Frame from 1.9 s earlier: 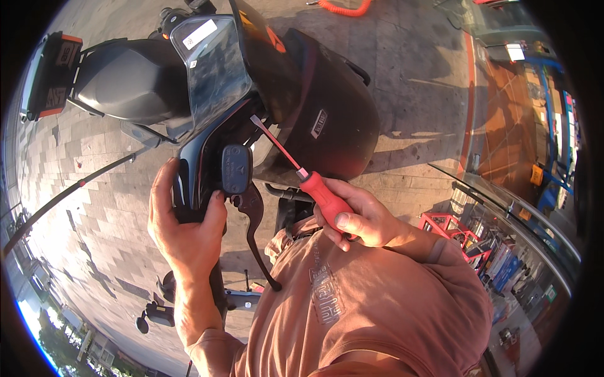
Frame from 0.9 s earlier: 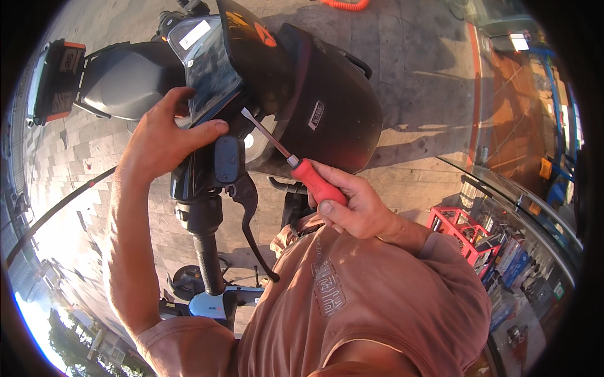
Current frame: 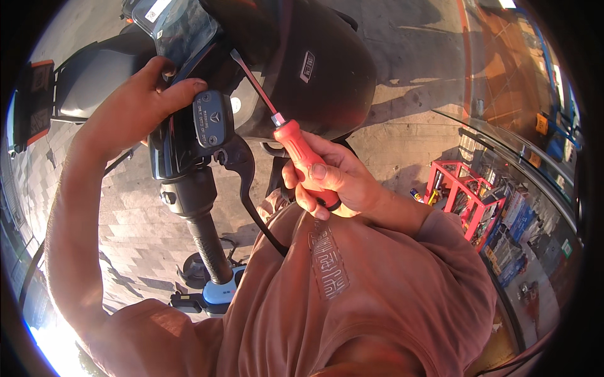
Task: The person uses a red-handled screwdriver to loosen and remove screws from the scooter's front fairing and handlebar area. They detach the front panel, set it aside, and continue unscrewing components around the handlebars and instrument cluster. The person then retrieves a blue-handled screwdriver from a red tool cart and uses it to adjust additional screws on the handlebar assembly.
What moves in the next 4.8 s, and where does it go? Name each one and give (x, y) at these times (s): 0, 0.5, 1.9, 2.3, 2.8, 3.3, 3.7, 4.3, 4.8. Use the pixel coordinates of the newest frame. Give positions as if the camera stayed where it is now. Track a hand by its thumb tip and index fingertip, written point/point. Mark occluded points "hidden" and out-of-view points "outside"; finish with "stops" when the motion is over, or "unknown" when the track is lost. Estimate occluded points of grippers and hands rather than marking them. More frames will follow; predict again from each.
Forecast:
red-handled flat screwdriver: (285, 130) (292, 119) (300, 122) (368, 101) (487, 64) (466, 8) outside outside outside
glossy black instrument cluster cover: (184, 38) (185, 33) (182, 39) (175, 42) (162, 9) (162, 9) (162, 9) (162, 9) (178, 17)
left hand: (196, 84)/(171, 74) (192, 82)/(175, 67) (188, 149)/(165, 88) (189, 160)/(145, 89) (148, 185)/(121, 172) (142, 232)/(124, 234) (198, 274)/(169, 280) (152, 38)/(120, 65) (160, 28)/(149, 68)
right hand: (313, 168)/(278, 136) (305, 159)/(301, 109) (336, 151)/(301, 130) (399, 132)/(362, 104) (491, 75)/(482, 64) (479, 22)/(465, 12) outside unknown

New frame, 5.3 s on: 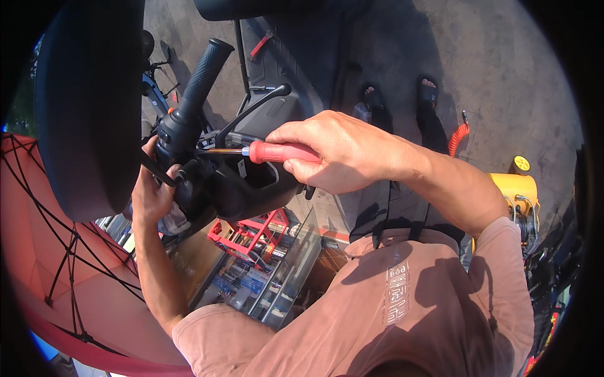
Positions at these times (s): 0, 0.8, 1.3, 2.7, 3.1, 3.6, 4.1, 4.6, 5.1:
red-handled flat screwdriver: (257, 152) (255, 137) (261, 128) (276, 123) (295, 131) (317, 183) (309, 170) (277, 146) (250, 162)
left hand: (176, 168)/(157, 138) (185, 169)/(165, 130) (189, 167)/(175, 127) (188, 176)/(176, 129) (188, 172)/(179, 128) (186, 169)/(178, 124) (184, 171)/(178, 126) (183, 175)/(177, 129) (185, 156)/(166, 122)
right hand: (298, 160)/(290, 156) (288, 134)/(282, 137) (317, 121)/(283, 108) (286, 146)/(278, 122) (310, 133)/(308, 110) (341, 200)/(324, 187) (333, 185)/(312, 173) (316, 163)/(291, 137) (295, 181)/(293, 168)

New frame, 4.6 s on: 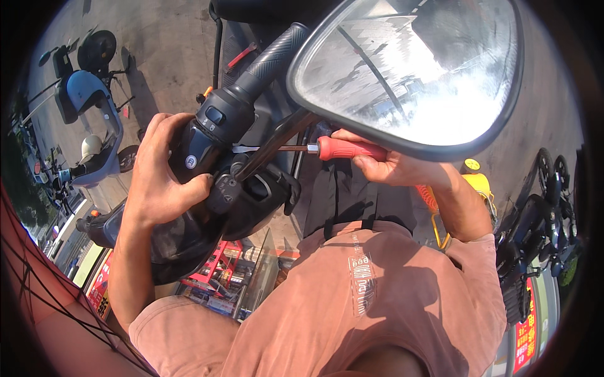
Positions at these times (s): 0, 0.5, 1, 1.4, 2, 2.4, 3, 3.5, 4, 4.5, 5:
red-handled flat screwdriver: (319, 148) (312, 159) (325, 157) (306, 161) (300, 167) (293, 175) (280, 164) (302, 149) (314, 141) (306, 148) (314, 136)
glossy black instrument cluster cover: (170, 236) (166, 235) (155, 239) (155, 240) (160, 239) (166, 238) (163, 236) (162, 238) (155, 237) stops
left hand: (200, 179)/(191, 121) (196, 157)/(171, 113) (172, 167)/(146, 121) (169, 171)/(140, 126) (173, 172)/(142, 126) (182, 171)/(155, 125) (186, 164)/(157, 119) (179, 165)/(153, 123) (172, 164)/(147, 121) (176, 162)/(150, 123) (175, 162)/(153, 121)
right hand: (360, 164)/(337, 139) (351, 180)/(346, 167) (353, 196)/(336, 171) (338, 183)/(323, 161) (330, 188)/(318, 164) (316, 208)/(314, 172) (310, 216)/(306, 198) (341, 177)/(326, 169) (345, 158)/(336, 154) (336, 189)/(330, 180) (331, 151)/(335, 157)

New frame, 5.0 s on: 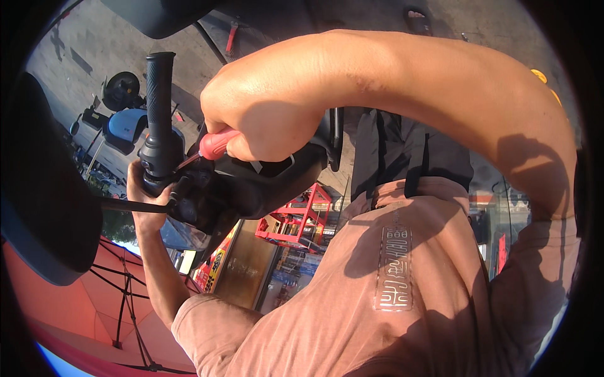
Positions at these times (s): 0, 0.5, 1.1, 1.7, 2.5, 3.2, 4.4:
red-handled flat screwdriver: (208, 148) (199, 165) (213, 159) (347, 119) (162, 330) (151, 155) (146, 150)
glossy black instrument cluster cover: (184, 235) (183, 238) (180, 239) (186, 229) (182, 222) (192, 205) (192, 206)
left hand: (173, 183)/(149, 161) (175, 187)/(150, 163) (169, 195)/(143, 169) (176, 189)/(149, 154) (177, 257)/(169, 249) (194, 224)/(198, 224) (196, 229)/(199, 224)
right hand: (235, 151)/(258, 146) (242, 184)/(250, 167) (242, 158)/(259, 153) (397, 147)/(357, 113) (235, 363)/(159, 335) (189, 156)/(169, 137) (163, 147)/(158, 136)

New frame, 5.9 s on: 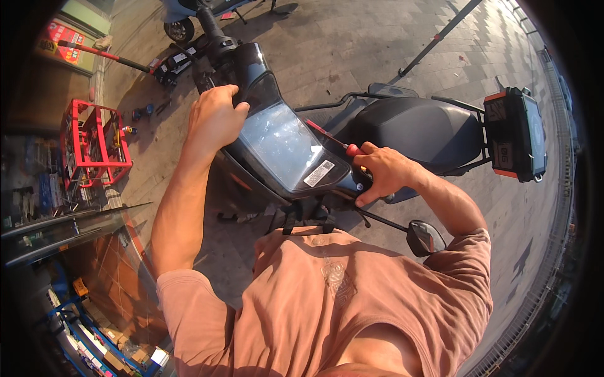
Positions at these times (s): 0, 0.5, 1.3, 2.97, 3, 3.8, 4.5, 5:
red-handled flat screwdriver: (349, 149) (348, 151) (393, 141) (161, 81) (168, 77) (320, 133) (325, 130) (325, 130)
glossy black instrument cluster cover: (281, 143) (283, 143) (295, 147) (295, 147) (295, 147) (295, 147) (295, 147) (289, 154)
left hand: (243, 103)/(231, 88) (242, 101)/(230, 85) (181, 129)/(175, 113) (130, 112)/(134, 114) (133, 103)/(136, 105) (219, 15)/(215, 18) (349, 81)/(348, 92) (361, 227)/(360, 230)
right hand: (361, 205)/(361, 169) (361, 206)/(359, 169) (394, 192)/(393, 160) (161, 98)/(174, 97) (168, 91)/(182, 92) (313, 131)/(312, 137) (310, 85)/(306, 94) (260, 69)/(241, 87)

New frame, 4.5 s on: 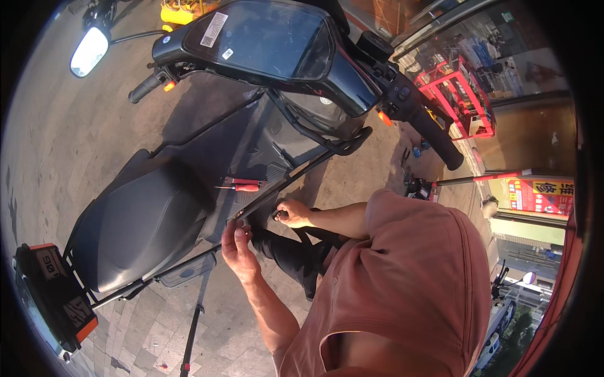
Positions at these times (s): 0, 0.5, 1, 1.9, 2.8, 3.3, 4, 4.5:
glossy black instrument cluster cover: (264, 42) (267, 42) (266, 43) (271, 43) (276, 39) (280, 35) stops
left hand: (237, 229)/(232, 220) (162, 51)/(161, 63) (173, 50)/(177, 58) (168, 46)/(174, 46) (158, 46)/(162, 48) (135, 88)/(138, 87) (296, 207)/(292, 205) (352, 169)/(357, 164)
right hand: (278, 220)/(277, 210) (354, 127)/(362, 61) (355, 124)/(359, 65) (333, 143)/(346, 89) (319, 142)/(340, 102) (347, 189)/(370, 167) (382, 221)/(383, 215) (401, 205)/(399, 203)

